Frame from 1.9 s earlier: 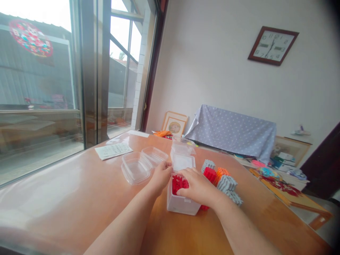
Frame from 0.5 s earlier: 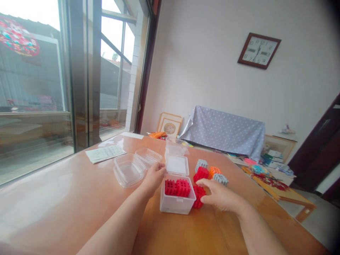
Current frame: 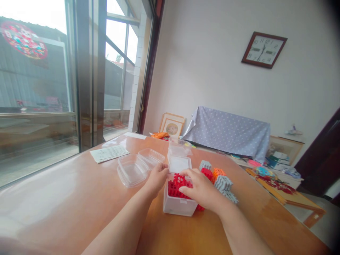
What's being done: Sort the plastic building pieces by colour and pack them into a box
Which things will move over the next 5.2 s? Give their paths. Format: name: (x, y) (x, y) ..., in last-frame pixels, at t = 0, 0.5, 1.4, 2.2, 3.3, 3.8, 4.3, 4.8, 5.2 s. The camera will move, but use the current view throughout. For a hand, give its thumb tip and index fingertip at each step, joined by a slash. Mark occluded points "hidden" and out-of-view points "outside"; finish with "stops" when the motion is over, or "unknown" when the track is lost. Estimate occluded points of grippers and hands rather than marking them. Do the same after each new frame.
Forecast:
red plastic building piece: (181, 181) (174, 187) hidden hidden hidden hidden hidden hidden hidden
red plastic building piece: hidden hidden (202, 195) (178, 185) hidden hidden hidden hidden hidden
red plastic building piece: hidden hidden hidden hidden (203, 194) (203, 195) (208, 188) (187, 182) (179, 186)
left hand: (168, 172)/(170, 169) (167, 172)/(169, 168) (168, 172)/(170, 170) (168, 172)/(170, 169) (170, 171)/(171, 169) (171, 168)/(170, 167) (170, 165)/(168, 162) (184, 178)/(183, 173) (177, 186)/(179, 182)
right hand: (183, 189)/(180, 177) (176, 185)/(172, 188) (205, 202)/(200, 187) (176, 187)/(172, 179) (206, 194)/(203, 184) (204, 203)/(201, 190) (207, 196)/(206, 182) (184, 190)/(187, 175) (184, 183)/(181, 183)

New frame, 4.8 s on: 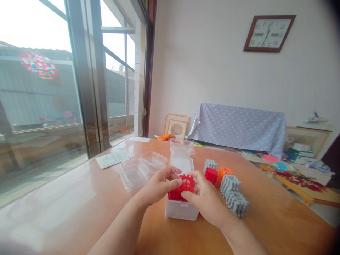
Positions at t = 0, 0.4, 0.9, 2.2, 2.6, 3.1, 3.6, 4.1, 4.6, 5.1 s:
red plastic building piece: (185, 184) (177, 190) (174, 196) (174, 204) (174, 204) (175, 204) (174, 204) (175, 204) hidden hidden
red plastic building piece: hidden hidden hidden (206, 199) (206, 199) (206, 198) (207, 210) (211, 205) (180, 194) (175, 195)
left hand: (181, 181)/(181, 175) (175, 190)/(177, 185) (170, 194)/(176, 194) (170, 198)/(174, 197) (169, 198)/(174, 198) (170, 198)/(174, 198) (169, 198)/(174, 197) (170, 197)/(174, 196) (169, 198)/(174, 197) (168, 192)/(172, 193)
right hand: (183, 193)/(186, 177) (182, 186)/(179, 186) (181, 195)/(179, 203) (207, 182)/(204, 180) (204, 200)/(205, 189) (206, 201)/(208, 195) (210, 209)/(211, 204) (217, 204)/(220, 206) (188, 193)/(185, 194) (184, 197)/(178, 201)

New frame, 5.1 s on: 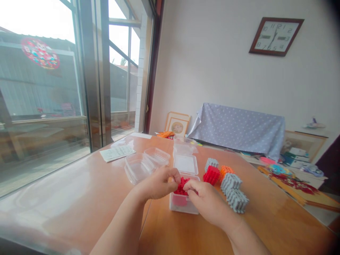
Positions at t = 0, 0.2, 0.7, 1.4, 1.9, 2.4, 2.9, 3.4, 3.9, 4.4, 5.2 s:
red plastic building piece: hidden hidden (209, 195) (212, 192) (209, 183) (184, 187) (185, 187) hidden hidden hidden hidden
left hand: (175, 185)/(179, 187) (178, 190)/(183, 192) (178, 192)/(182, 195) (178, 192)/(183, 193) (178, 191)/(181, 191) (177, 190)/(180, 190) (176, 189)/(183, 191) (175, 178)/(179, 179) (175, 167)/(178, 166) stops
right hand: (191, 191)/(185, 195) (191, 191)/(186, 195) (215, 181)/(212, 178) (211, 197)/(212, 190) (215, 182)/(211, 180) (190, 188)/(184, 190) (193, 186)/(187, 185) (220, 182)/(216, 177) (222, 193)/(213, 182) (220, 196)/(213, 190) (217, 198)/(210, 189)

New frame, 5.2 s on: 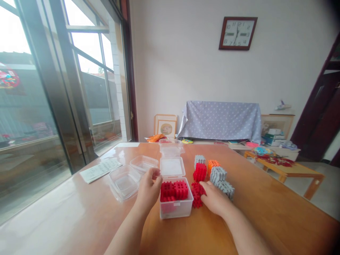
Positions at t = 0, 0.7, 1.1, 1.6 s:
red plastic building piece: (198, 189) (200, 182) (192, 183) (169, 185)
left hand: (159, 177)/(161, 174) (170, 173)/(171, 170) (189, 180)/(187, 175) (163, 184)/(163, 180)
right hand: (205, 196)/(199, 188) (202, 188)/(199, 174) (194, 191)/(190, 172) (200, 178)/(200, 170)

